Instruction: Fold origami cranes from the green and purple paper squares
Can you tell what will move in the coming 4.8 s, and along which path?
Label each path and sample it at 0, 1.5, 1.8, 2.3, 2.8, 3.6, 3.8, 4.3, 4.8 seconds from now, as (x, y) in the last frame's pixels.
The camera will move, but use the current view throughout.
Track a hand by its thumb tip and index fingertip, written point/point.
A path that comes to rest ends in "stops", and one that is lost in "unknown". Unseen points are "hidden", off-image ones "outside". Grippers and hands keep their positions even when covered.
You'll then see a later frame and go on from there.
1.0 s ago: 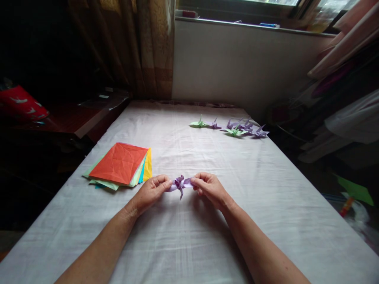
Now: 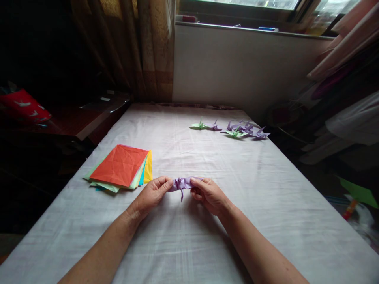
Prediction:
right hand: (189, 178)/(189, 187) (188, 177)/(189, 175) (189, 177)/(190, 175) (190, 174)/(189, 173) (191, 176)/(191, 177) (191, 176)/(190, 179) (194, 174)/(194, 178) (197, 171)/(197, 176) (197, 171)/(197, 176)

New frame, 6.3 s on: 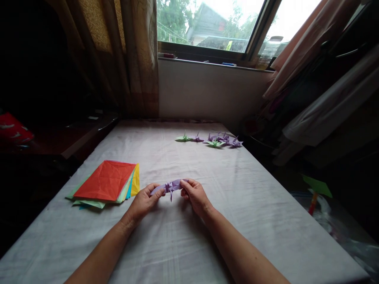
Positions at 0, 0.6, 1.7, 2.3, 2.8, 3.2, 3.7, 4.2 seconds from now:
purple origami crane: (169, 188) (171, 185) (174, 188) (194, 158) (197, 151) (199, 147) stops
left hand: (165, 188)/(164, 191) (164, 188)/(164, 190) (167, 190)/(164, 191) (162, 171)/(160, 172) (162, 172)/(161, 175) stops
right hand: (179, 180)/(179, 184) (182, 180)/(182, 184) (186, 181)/(185, 185) (202, 153)/(203, 157) unknown

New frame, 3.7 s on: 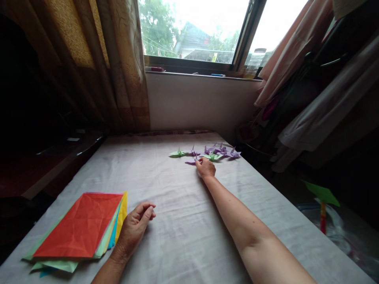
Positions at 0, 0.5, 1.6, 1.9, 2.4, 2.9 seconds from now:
right hand: (197, 161)/(198, 162) (201, 157)/(201, 158) (199, 157)/(202, 161) (217, 156)/(221, 158) (216, 157)/(215, 158) (214, 158)/(215, 159)

